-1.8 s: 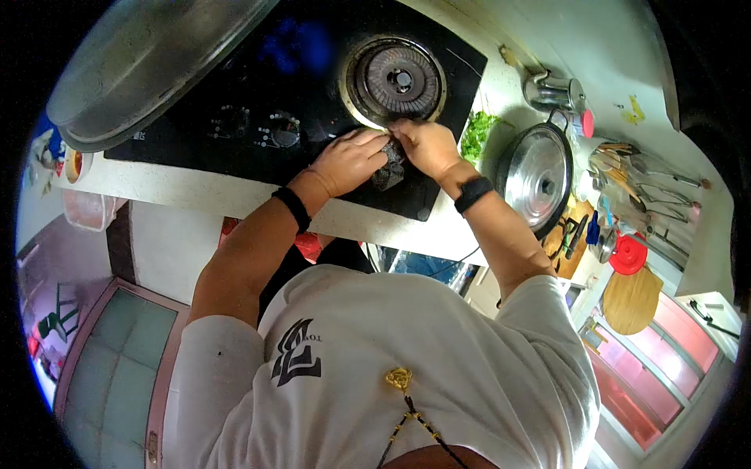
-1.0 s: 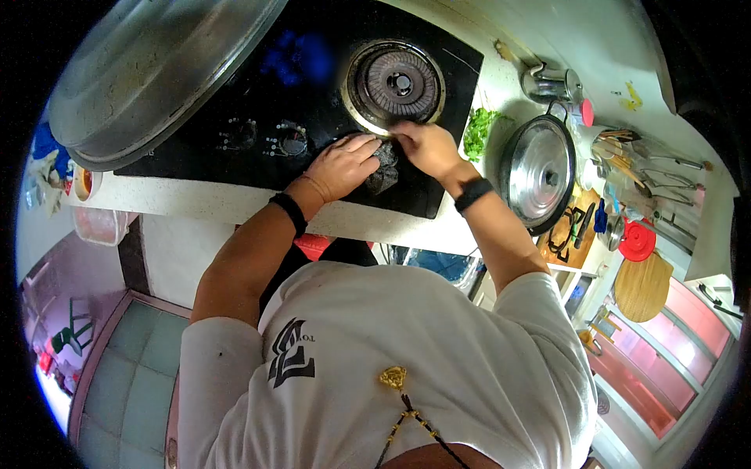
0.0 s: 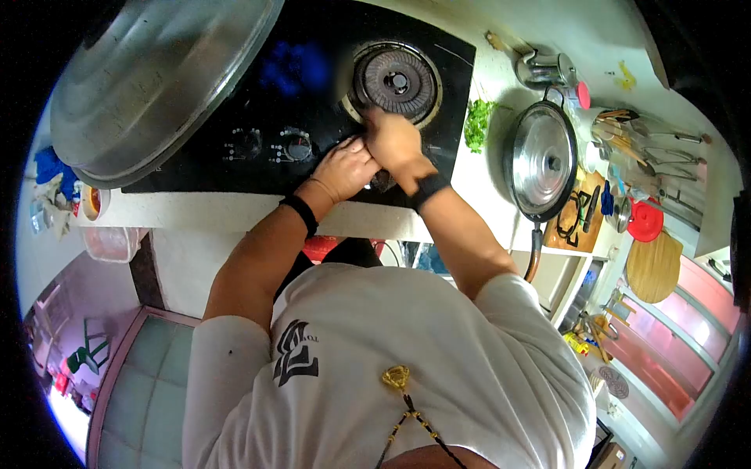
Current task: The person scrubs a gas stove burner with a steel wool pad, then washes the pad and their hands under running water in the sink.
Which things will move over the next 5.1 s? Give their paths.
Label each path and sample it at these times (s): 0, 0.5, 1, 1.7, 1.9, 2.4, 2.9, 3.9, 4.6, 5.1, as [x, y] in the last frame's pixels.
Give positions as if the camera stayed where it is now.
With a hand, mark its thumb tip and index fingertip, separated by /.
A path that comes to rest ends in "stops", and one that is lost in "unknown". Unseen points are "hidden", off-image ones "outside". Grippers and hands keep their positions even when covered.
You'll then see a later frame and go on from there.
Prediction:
gray steel wool pad: [381, 179] hidden hidden hidden hidden [375, 186] [382, 169] [389, 162] stops
thin wooden toothpick: hidden hidden hidden hidden hidden [366, 122] [437, 88] [396, 44] [396, 42] [381, 42]
right hand: [371, 124]/[367, 118] [364, 118]/[360, 109] [355, 111]/[355, 103] [354, 113]/[354, 105] [354, 117]/[354, 105] [377, 140]/[373, 125] [451, 99]/[447, 91] [411, 44]/[400, 44] [405, 41]/[397, 41] [389, 43]/[385, 43]

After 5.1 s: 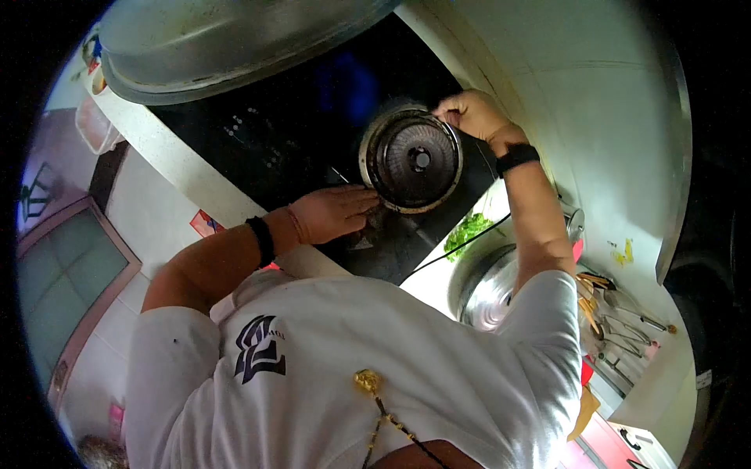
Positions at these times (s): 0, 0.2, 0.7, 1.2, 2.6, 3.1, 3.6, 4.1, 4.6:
gray steel wool pad: [366, 231] [367, 231] [359, 239] hidden hidden [357, 236] [465, 199] [461, 145] [424, 97]
left hand: [357, 223]/[359, 214] [356, 224]/[358, 215] [352, 231]/[360, 223] [339, 233]/[361, 210] [343, 223]/[361, 213] [353, 225]/[362, 220] [370, 233]/[374, 214] [343, 225]/[345, 215] [339, 225]/[342, 219]
right hand: [439, 119]/[435, 117] [446, 121]/[441, 117] [375, 162]/[378, 154] [373, 140]/[382, 136] [386, 188]/[395, 182] [401, 262]/[421, 266] [471, 211]/[481, 210] [456, 147]/[454, 147] [407, 118]/[409, 110]

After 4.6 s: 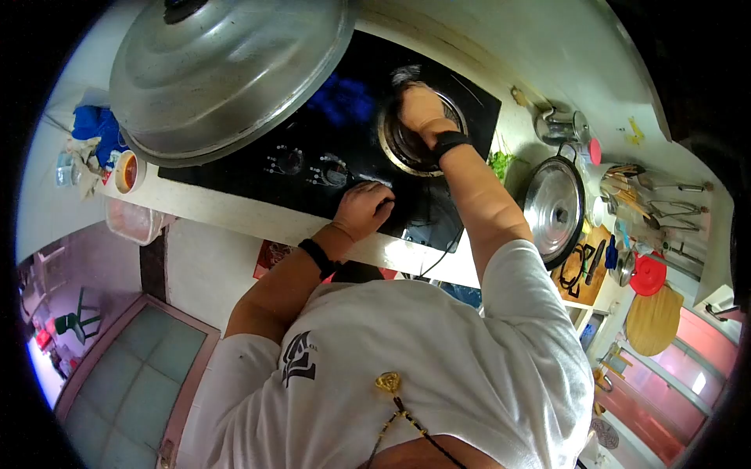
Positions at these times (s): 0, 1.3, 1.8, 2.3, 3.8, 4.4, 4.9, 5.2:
gray steel wool pad: [406, 80] [416, 177] [416, 177] [416, 177] [464, 121] [428, 167] [393, 132] [405, 158]
thin wooden toothpick: [465, 87] [465, 87] [462, 84] [499, 259] hidden hidden hidden hidden
left hand: [390, 203]/[390, 197] [387, 207]/[392, 181] [385, 206]/[388, 189] [386, 210]/[389, 199] [384, 205]/[386, 195] [384, 208]/[386, 199] [383, 209]/[384, 202] [384, 209]/[384, 205]
right hand: [402, 102]/[400, 95] [458, 151]/[461, 142] [466, 95]/[472, 94] [497, 253]/[496, 251] [465, 132]/[462, 123] [432, 179]/[431, 169] [387, 154]/[385, 141] [404, 175]/[400, 166]

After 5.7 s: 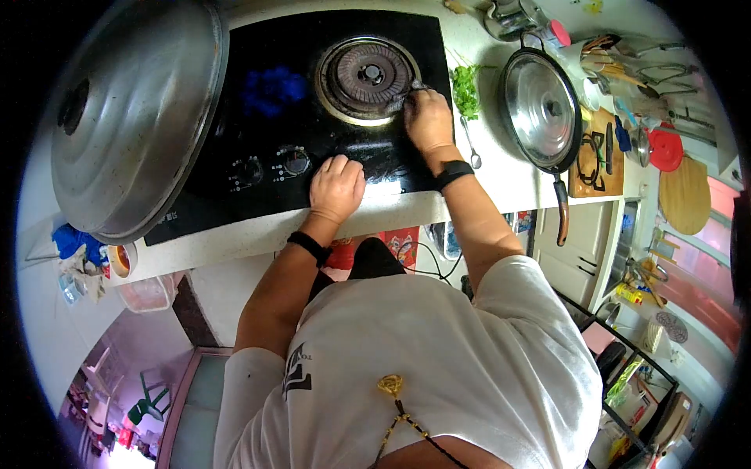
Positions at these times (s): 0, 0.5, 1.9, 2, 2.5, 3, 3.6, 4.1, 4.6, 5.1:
gray steel wool pad: [410, 98] [369, 111] [458, 164] [465, 180] [484, 233] [432, 191] [430, 167] [484, 232] [467, 200] [478, 214]
left hand: [359, 172]/[358, 170] [361, 173]/[358, 170] [342, 187]/[337, 183] [342, 187]/[336, 184] [344, 188]/[337, 186] [339, 184]/[332, 184] stops
right hand: [407, 104]/[415, 98] [374, 115]/[377, 114] [451, 180]/[452, 173] [461, 195]/[464, 190] [484, 240]/[490, 235] [435, 209]/[441, 200] [425, 187]/[424, 178] [484, 235]/[490, 230] [464, 214]/[471, 205] [483, 216]/[490, 209]

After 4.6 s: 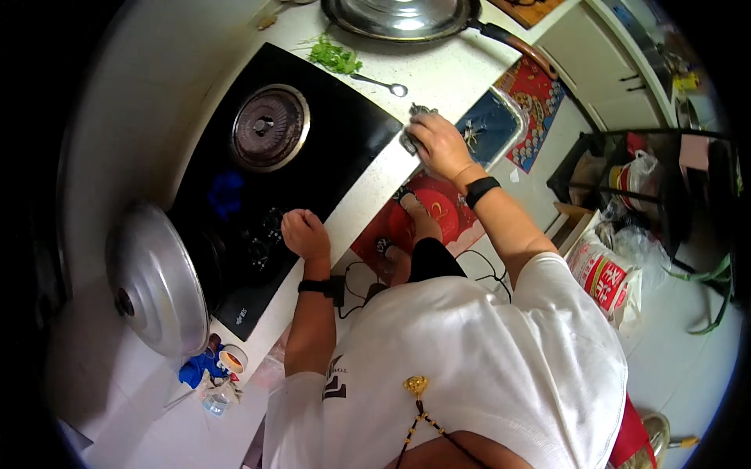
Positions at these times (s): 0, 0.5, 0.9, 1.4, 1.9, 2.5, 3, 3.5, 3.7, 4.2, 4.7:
gray steel wool pad: [414, 127] [438, 127] [306, 107] [295, 106] [298, 149] [250, 171] [234, 158] [220, 146] [220, 123] [237, 97] [227, 127]
right hand: [423, 139]/[417, 127] [443, 125]/[439, 113] [311, 112]/[305, 95] [300, 104]/[293, 103] [305, 146]/[296, 146] [262, 179]/[258, 178] [248, 178]/[247, 175] [228, 152]/[226, 149] [226, 128]/[222, 126] [238, 101]/[233, 97] [228, 125]/[223, 125]

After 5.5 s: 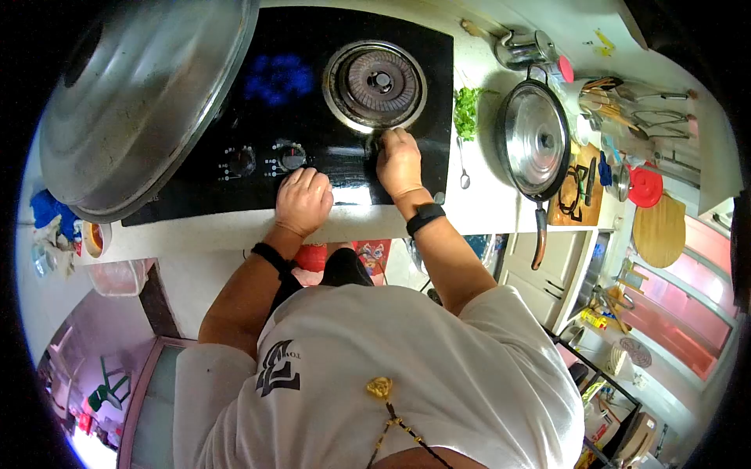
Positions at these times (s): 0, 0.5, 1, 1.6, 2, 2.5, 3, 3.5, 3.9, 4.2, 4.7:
gray steel wool pad: [375, 144] [327, 165] [312, 154] [439, 216] [472, 248] [511, 291] [552, 304] [587, 289] [596, 283] [602, 281] [601, 277]
left hand: [326, 187]/[320, 188] [326, 186]/[321, 186] [301, 212]/[296, 212] [297, 217]/[293, 217] [367, 236]/[362, 235] [498, 285]/[495, 287] [553, 290]/[554, 297] [586, 283]/[586, 289] [600, 281]/[600, 282] [607, 278]/[605, 281] [600, 271]/[599, 276]
right hand: [392, 145]/[388, 139] [345, 166]/[343, 160] [313, 173]/[310, 165] [435, 224]/[436, 217] [473, 246]/[475, 242] [516, 293]/[517, 285] [557, 310]/[559, 308] [589, 295]/[592, 292] [607, 296]/[607, 296] [603, 302]/[604, 304] [608, 283]/[606, 282]

